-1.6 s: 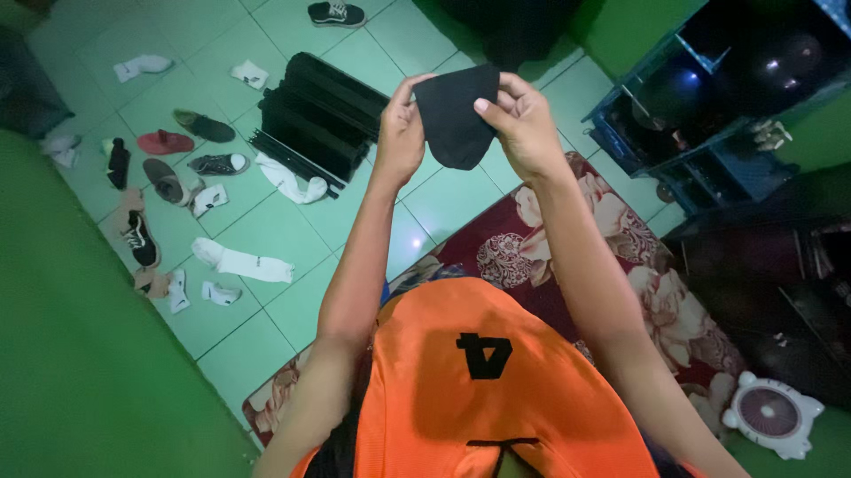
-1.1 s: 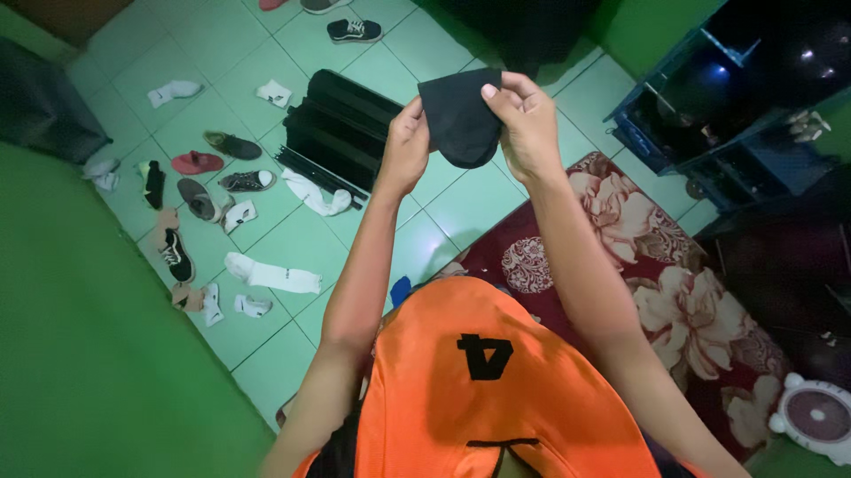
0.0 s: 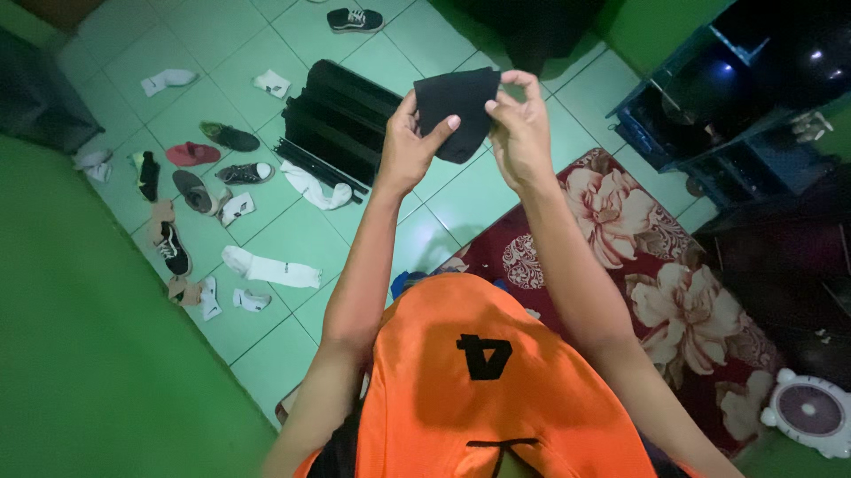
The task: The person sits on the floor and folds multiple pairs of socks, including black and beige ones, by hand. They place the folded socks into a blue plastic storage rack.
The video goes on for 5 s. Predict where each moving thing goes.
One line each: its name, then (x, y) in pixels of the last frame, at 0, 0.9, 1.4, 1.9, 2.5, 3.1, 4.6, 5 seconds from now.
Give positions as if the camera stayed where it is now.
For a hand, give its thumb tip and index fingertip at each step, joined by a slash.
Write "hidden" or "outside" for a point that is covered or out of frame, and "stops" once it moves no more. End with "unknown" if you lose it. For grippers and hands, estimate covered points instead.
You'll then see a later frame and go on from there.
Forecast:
black pair of socks: (456, 112) (457, 120) (456, 117) (469, 112) (465, 100) (480, 93) (453, 63) (451, 43)
left hand: (457, 121)/(446, 91) (434, 112)/(448, 89) (433, 104)/(441, 83) (417, 96)/(437, 71) (457, 101)/(461, 80) (476, 122)/(476, 98) (457, 113)/(444, 88) (463, 110)/(447, 74)
right hand: (491, 103)/(504, 80) (483, 105)/(494, 92) (459, 137)/(474, 97) (483, 78)/(502, 61) (485, 69)/(484, 57) (498, 46)/(498, 25) (475, 2)/outside outside

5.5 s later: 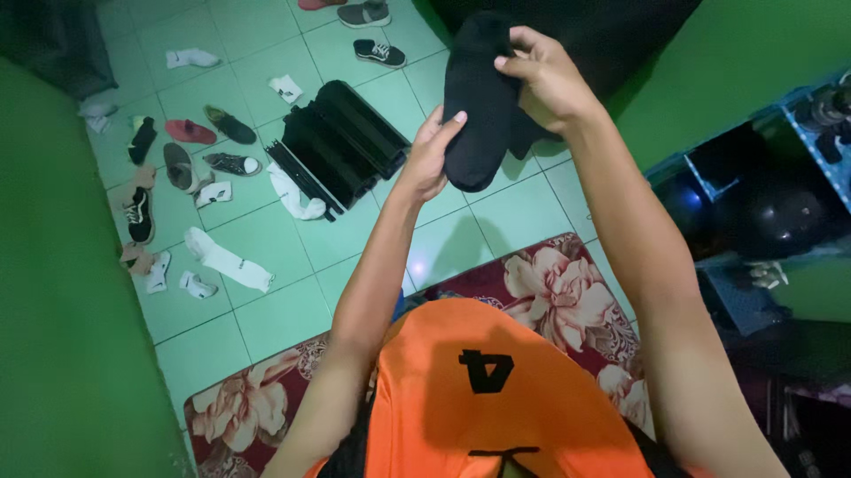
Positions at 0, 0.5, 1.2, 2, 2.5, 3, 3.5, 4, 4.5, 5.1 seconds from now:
black pair of socks: (479, 102) (464, 135) (463, 122) (493, 108) (495, 131) (483, 117) (522, 110) (550, 135) (609, 179) (769, 213)
left hand: (462, 116)/(471, 101) (462, 116)/(468, 106) (455, 102)/(458, 78) (502, 128)/(489, 99) (476, 121)/(475, 118) (457, 123)/(457, 119) (493, 109)/(497, 101) (529, 139)/(533, 136) (602, 142)/(595, 154) (762, 195)/(748, 186)
right hand: (499, 61)/(492, 42) (494, 136)/(476, 115) (494, 118)/(504, 79) (513, 88)/(506, 90) (495, 112)/(494, 99) (498, 128)/(498, 104) (555, 102)/(539, 81) (565, 128)/(569, 112) (615, 177)/(625, 156) (824, 196)/(794, 184)

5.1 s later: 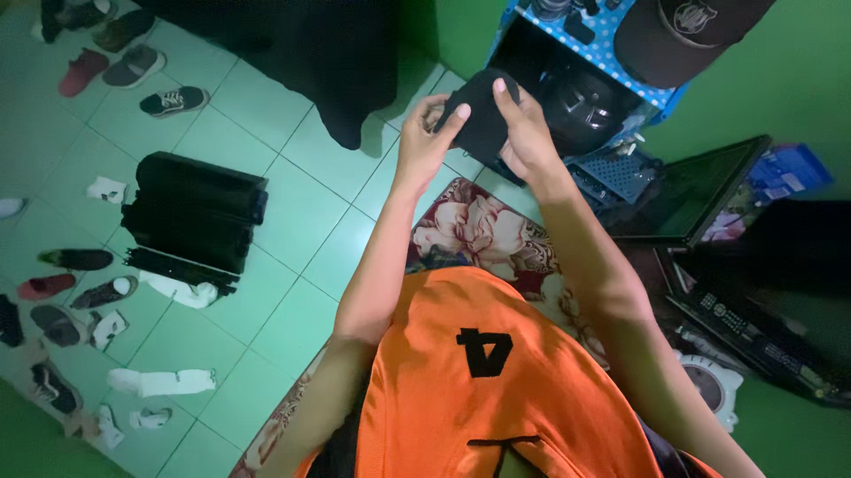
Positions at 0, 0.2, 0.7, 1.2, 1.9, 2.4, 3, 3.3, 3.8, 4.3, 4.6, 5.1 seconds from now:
black pair of socks: (480, 117) (492, 115) (484, 131) (496, 96) (513, 68) (537, 5) (527, 15) (513, 13) hidden hidden hidden hidden
left hand: (462, 108)/(456, 103) (481, 109)/(474, 102) (477, 116)/(472, 106) (474, 87)/(479, 83) (490, 83)/(493, 83) (518, 13)/(520, 6) (514, 22)/(505, 9) (522, 49)/(526, 1) (511, 63)/(514, 14) (446, 111)/(435, 64) (423, 168)/(398, 130) (393, 307)/(348, 300)
right hand: (499, 85)/(481, 84) (509, 84)/(499, 77) (484, 100)/(486, 99) (503, 82)/(503, 81) (527, 55)/(526, 38) (530, 25)/(529, 8) (524, 23)/(527, 11) (526, 26)/(531, 15) (517, 26)/(524, 0) (469, 97)/(473, 74) (427, 154)/(426, 122) (396, 268)/(370, 241)

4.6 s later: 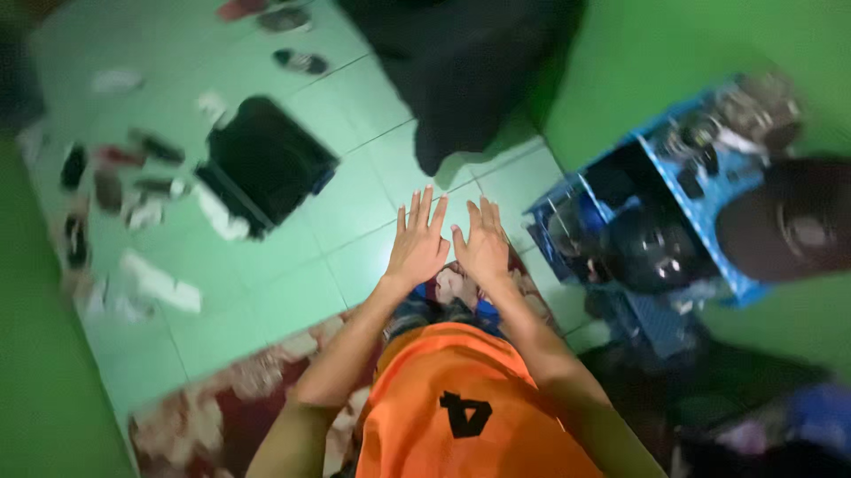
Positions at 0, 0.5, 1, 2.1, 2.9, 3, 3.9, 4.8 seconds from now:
left hand: (443, 241)/(441, 197) (334, 342)/(299, 314) outside outside outside outside outside outside
right hand: (456, 230)/(473, 203) (362, 310)/(355, 274) (221, 441)/(193, 412) outside outside outside outside outside

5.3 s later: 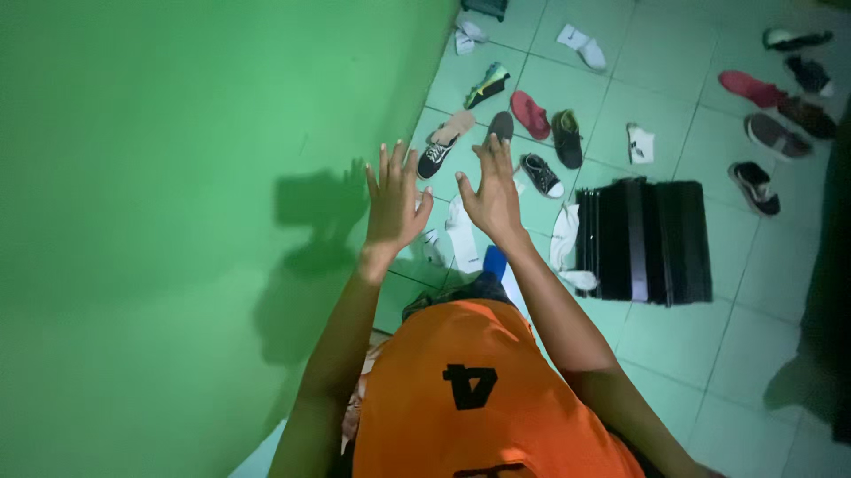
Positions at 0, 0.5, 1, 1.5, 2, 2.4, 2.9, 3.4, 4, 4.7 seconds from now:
beige sock with black patch: (405, 180) (405, 180) (405, 180) (405, 180) (377, 153) (381, 123) (387, 93) (384, 82) (395, 90) (431, 134)
beige sock with black patch: (453, 127) (453, 127) (453, 127) (453, 127) (453, 127) (453, 127) (434, 88) (424, 81) (448, 85) (449, 164)
left hand: (429, 190)/(412, 149) (420, 147)/(398, 112) (393, 152)/(384, 132) (389, 170)/(383, 158) (384, 175)/(381, 170) (377, 130)/(376, 124) (381, 92)/(375, 81) (386, 95)/(382, 71) (403, 97)/(391, 77) (433, 150)/(428, 114)
right hand: (459, 177)/(477, 145) (479, 113)/(484, 82) (451, 119)/(458, 100) (441, 122)/(446, 107) (432, 116)/(436, 103) (432, 118)/(431, 108) (428, 115)/(422, 105) (438, 86)/(434, 75) (459, 65)/(460, 61) (471, 157)/(469, 152)

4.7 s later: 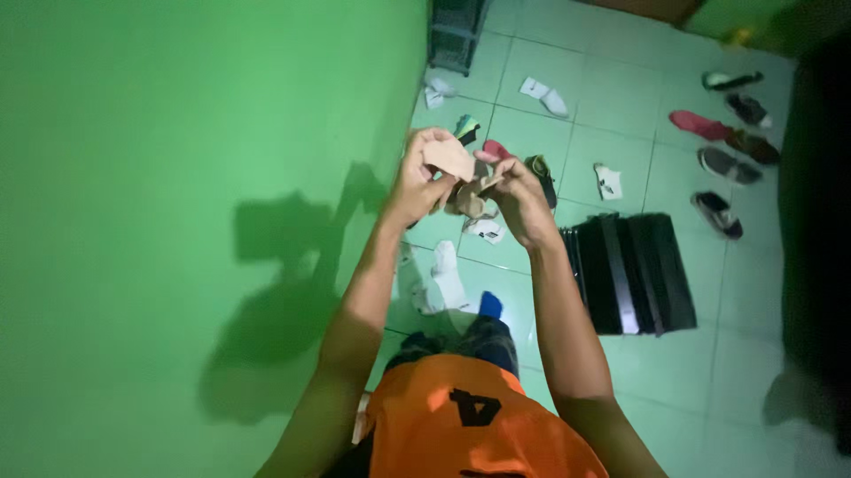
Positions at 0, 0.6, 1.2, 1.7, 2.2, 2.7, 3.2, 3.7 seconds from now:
beige sock with black patch: (448, 161) (682, 349) outside outside outside outside outside outside
beige sock with black patch: (475, 193) (681, 389) outside outside outside outside outside outside
left hand: (452, 178)/(444, 137) (623, 301)/(633, 287) outside outside outside outside unknown
right hand: (500, 181)/(498, 177) (723, 356)/(734, 353) outside outside outside outside outside outside

